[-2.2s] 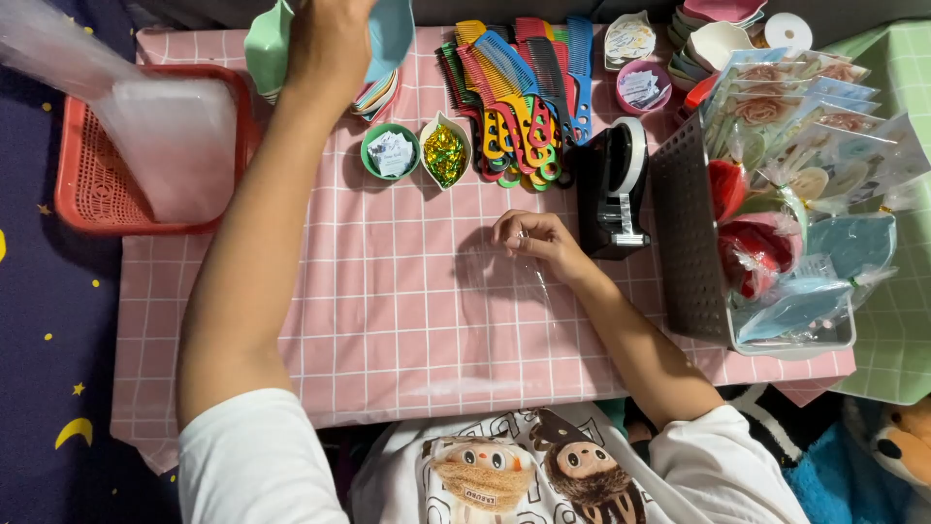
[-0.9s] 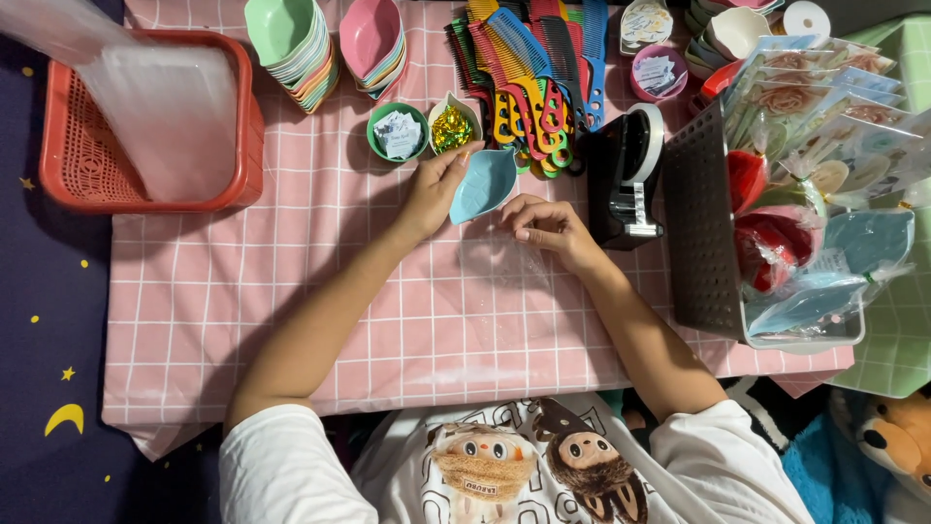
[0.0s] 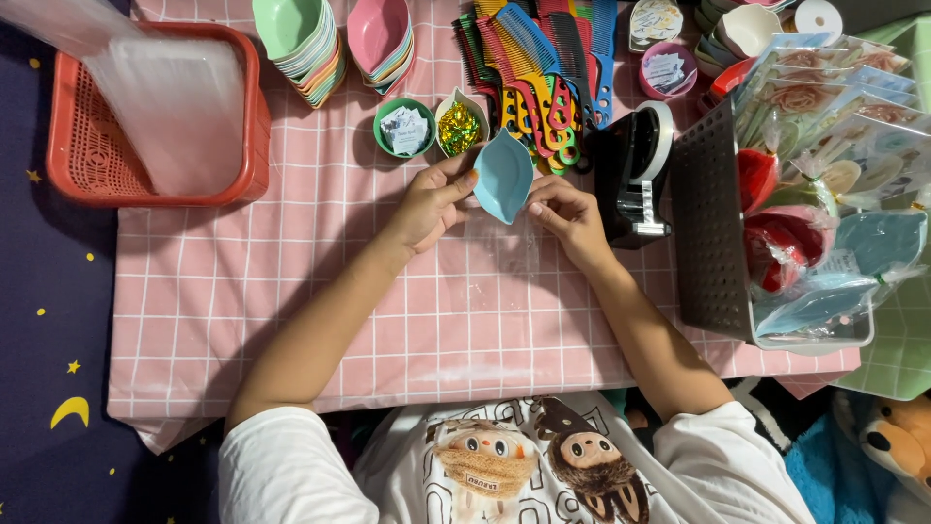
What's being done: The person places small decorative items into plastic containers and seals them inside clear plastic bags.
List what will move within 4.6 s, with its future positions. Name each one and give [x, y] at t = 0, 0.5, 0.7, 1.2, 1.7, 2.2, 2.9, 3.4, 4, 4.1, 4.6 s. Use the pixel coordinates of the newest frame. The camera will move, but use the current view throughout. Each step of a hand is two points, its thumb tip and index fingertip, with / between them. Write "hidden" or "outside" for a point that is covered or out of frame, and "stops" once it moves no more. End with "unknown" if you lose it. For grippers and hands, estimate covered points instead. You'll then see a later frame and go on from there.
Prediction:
blue leaf-shaped dish: [503, 176] [509, 183] [513, 189] [517, 198] [514, 197] [512, 200] [507, 215] [507, 204] [523, 187] [524, 187] [509, 214]
small clear plastic bag: [503, 259] [517, 268] [519, 271] [519, 277] [515, 277] [515, 276] [504, 287] [504, 287] [506, 269] [507, 265] [500, 261]
left hand: [479, 174]/[484, 151] [492, 187]/[494, 165] [496, 190]/[501, 169] [489, 194]/[490, 176] [406, 143]/[395, 121] [398, 128]/[393, 124] [496, 192]/[500, 193] [500, 196]/[502, 199] [501, 196]/[491, 161] [504, 210]/[491, 170] [497, 217]/[498, 174]
right hand: [527, 207]/[524, 208] [537, 193]/[545, 184] [532, 204]/[539, 170] [534, 203]/[536, 167] [531, 205]/[532, 164] [529, 206]/[529, 164] [514, 217]/[515, 172] [519, 213]/[519, 170] [535, 198]/[543, 150] [537, 197]/[547, 149] [535, 196]/[532, 181]

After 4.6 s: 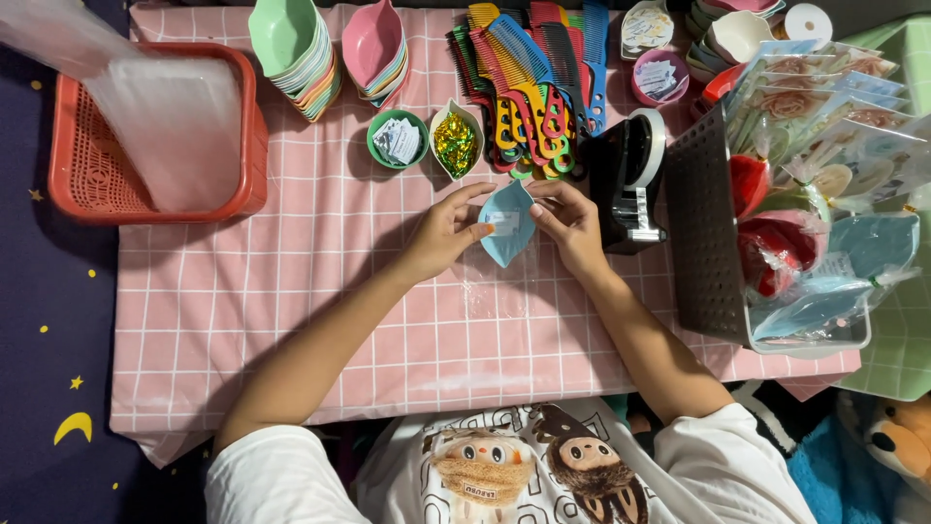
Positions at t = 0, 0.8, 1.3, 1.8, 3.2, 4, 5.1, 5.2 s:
blue leaf-shaped dish: [506, 224] [495, 240] [487, 248] [489, 252] [483, 271] [509, 240] [500, 198] [500, 198]
small clear plastic bag: [498, 271] [480, 270] [482, 266] [483, 264] [486, 258] [508, 236] [504, 195] [504, 195]
small white paper label: [505, 223] [492, 240] [484, 248] [483, 252] [477, 268] [502, 243] [494, 204] [494, 202]
left hand: [494, 227]/[494, 185] [487, 219]/[487, 189] [481, 205]/[490, 195] [479, 202]/[490, 193] [476, 203]/[488, 194] [490, 218]/[495, 192] [492, 232]/[473, 175] [492, 232]/[474, 177]
right hand: [531, 206]/[528, 190] [525, 214]/[515, 195] [512, 217]/[506, 204] [507, 220]/[505, 199] [524, 209]/[529, 199] [521, 212]/[526, 205] [524, 217]/[530, 214] [522, 220]/[529, 211]

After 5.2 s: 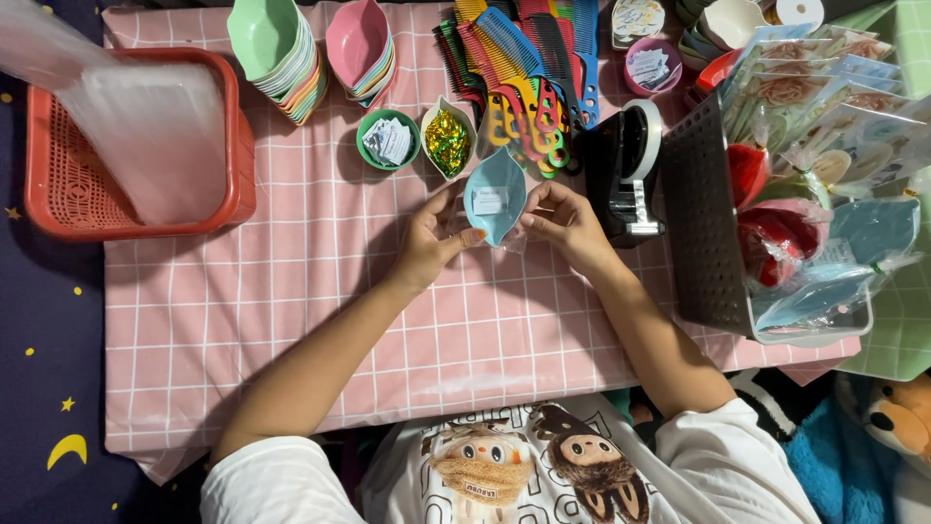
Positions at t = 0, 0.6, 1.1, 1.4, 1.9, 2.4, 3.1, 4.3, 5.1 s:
blue leaf-shaped dish: [495, 196] [503, 202] [502, 204] [511, 226] [495, 244] [492, 260] [489, 272] [496, 283] [509, 286]
small clear plastic bag: [499, 194] [510, 195] [509, 196] [518, 220] [504, 244] [493, 252] [489, 264] [496, 278] [507, 281]
small white paper label: [489, 201] [496, 202] [493, 205] [501, 228] [489, 244] [486, 260] [483, 272] [495, 281] [504, 286]
left hand: [488, 231]/[468, 175] [496, 241]/[479, 181] [498, 248]/[476, 181] [498, 236]/[496, 196] [484, 214]/[495, 211] [474, 222]/[487, 201] [494, 231]/[496, 213] [498, 234]/[502, 232] [495, 226]/[499, 224]
right hand: [519, 218]/[525, 209] [501, 241]/[523, 175] [514, 227]/[521, 180] [512, 218]/[513, 186] [510, 228]/[502, 198] [506, 227]/[494, 212] [509, 219]/[490, 229] [505, 224]/[493, 247] [500, 232]/[494, 245]

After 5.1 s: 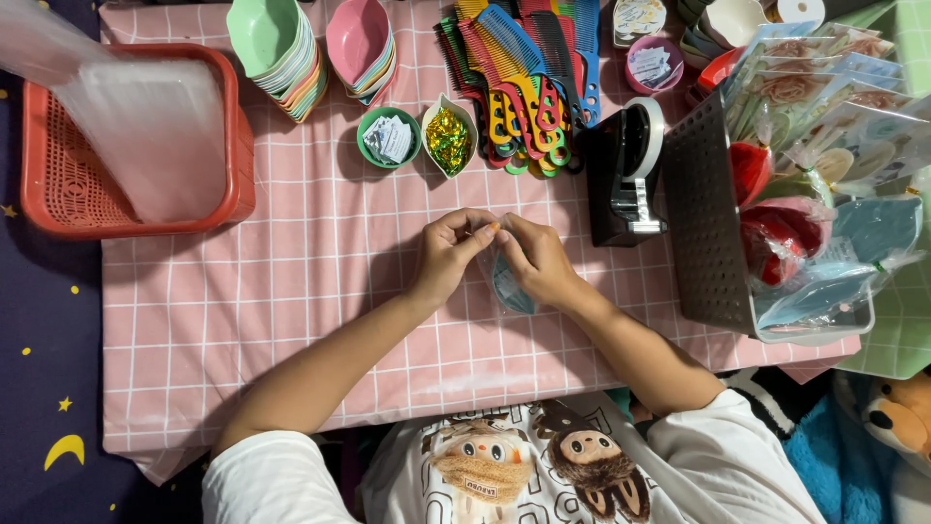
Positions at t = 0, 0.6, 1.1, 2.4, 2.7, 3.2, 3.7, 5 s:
blue leaf-shaped dish: [511, 284] [515, 283] [519, 284] [533, 271] [532, 271] [532, 271] [532, 271] [532, 258]
small clear plastic bag: [509, 279] [513, 281] [518, 286] [531, 272] [532, 272] [532, 273] [532, 272] [531, 255]
small white paper label: [506, 284] hidden hidden hidden hidden hidden hidden [526, 261]
left hand: [497, 224]/[501, 222] [497, 220]/[495, 210] [467, 192]/[464, 180] [432, 133]/[435, 131] [443, 135]/[440, 137] [440, 120]/[439, 116] [436, 136]/[436, 139] [497, 211]/[503, 201]
right hand: [501, 230]/[496, 243] [489, 243]/[495, 242] [502, 228]/[501, 240] [516, 211]/[515, 224] [514, 213]/[512, 224] [513, 214]/[511, 223] [512, 216]/[511, 222] [519, 211]/[524, 195]

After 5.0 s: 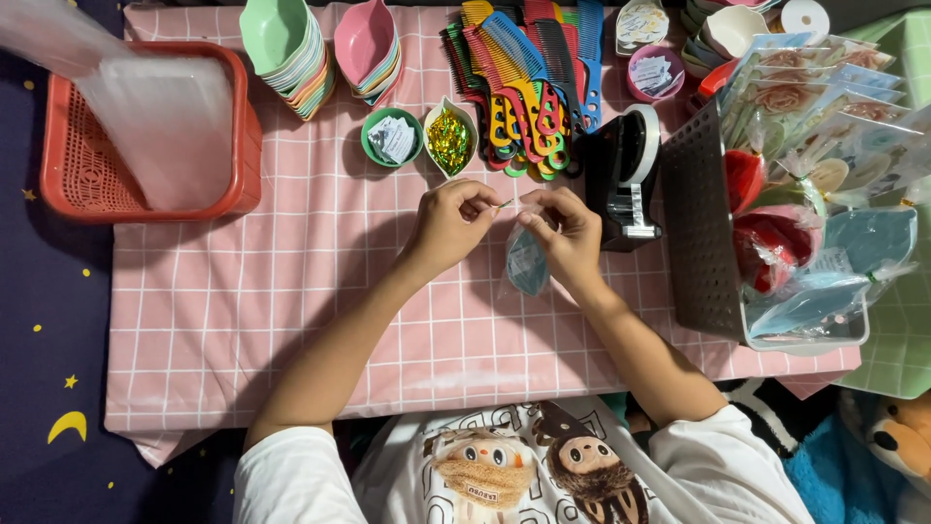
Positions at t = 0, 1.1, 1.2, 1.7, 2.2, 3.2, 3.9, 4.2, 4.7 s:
blue leaf-shaped dish: [527, 259] [510, 283] [512, 281] [520, 246] [520, 243] [520, 257] [520, 257] [520, 257] [522, 264]
small clear plastic bag: [525, 256] [512, 280] [513, 278] [520, 245] [520, 242] [520, 258] [520, 257] [520, 257] [522, 264]
gold twist tie: [505, 204] [509, 233] [513, 233] [511, 208] [521, 208] [521, 213] stops
left hand: [494, 212]/[500, 203] [507, 245]/[520, 235] [513, 240]/[523, 233] [511, 213]/[516, 200] [508, 212]/[513, 206] [515, 218]/[519, 205] [521, 220]/[521, 206] stops
right hand: [515, 213]/[520, 197] [499, 236]/[511, 220] [509, 232]/[518, 214] [524, 218]/[515, 198] [525, 212]/[526, 191] [516, 215]/[527, 201] [517, 211]/[532, 198] [517, 214]/[533, 194] [516, 219]/[530, 208]

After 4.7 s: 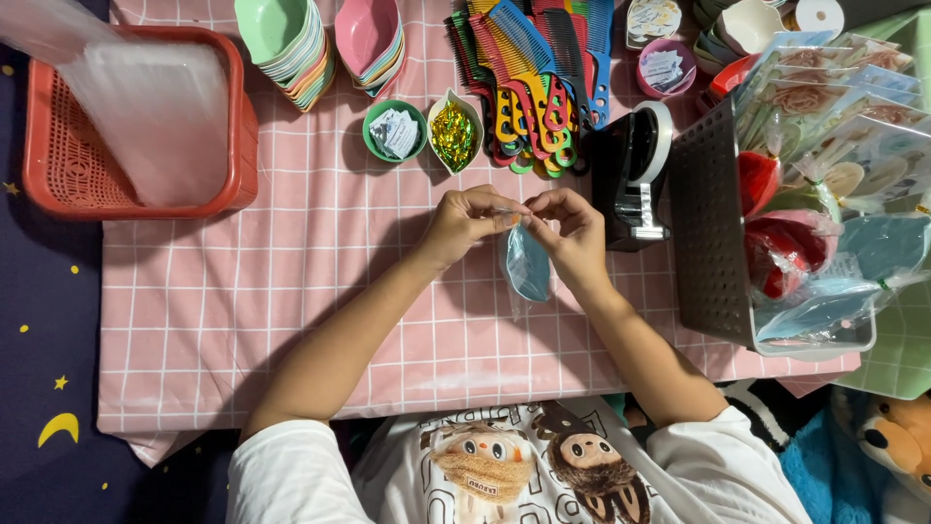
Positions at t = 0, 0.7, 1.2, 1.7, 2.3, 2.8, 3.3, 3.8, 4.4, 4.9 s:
blue leaf-shaped dish: [527, 263] [522, 257] [498, 294] [498, 275] [500, 254] [499, 265] [507, 264] [516, 270] [530, 276] [528, 263]
small clear plastic bag: [527, 263] [522, 258] [495, 292] [495, 274] [497, 254] [496, 265] [502, 264] [513, 272] [530, 273] [528, 260]
small white paper label: hidden hidden [488, 291] [487, 272] [490, 253] [491, 264] [497, 265] hidden hidden hidden
gold twist tie: [522, 217] [513, 212] [514, 251] [518, 234] [519, 215] [513, 221] [514, 220] [519, 230] [521, 241] [518, 225]
left hand: [524, 223]/[526, 206] [514, 209]/[516, 197] [519, 250]/[520, 235] [519, 232]/[522, 219] [512, 210]/[518, 198] [501, 216]/[519, 185] [503, 218]/[520, 180] [517, 232]/[532, 196] [526, 248]/[523, 237] [518, 228]/[513, 228]
right hand: [521, 217]/[536, 205] [514, 216]/[517, 212] [510, 248]/[512, 203] [515, 237]/[512, 221] [522, 215]/[524, 210] [511, 224]/[514, 220] [516, 219]/[518, 211] [513, 223]/[517, 203] [517, 233]/[567, 152] [517, 227]/[546, 164]

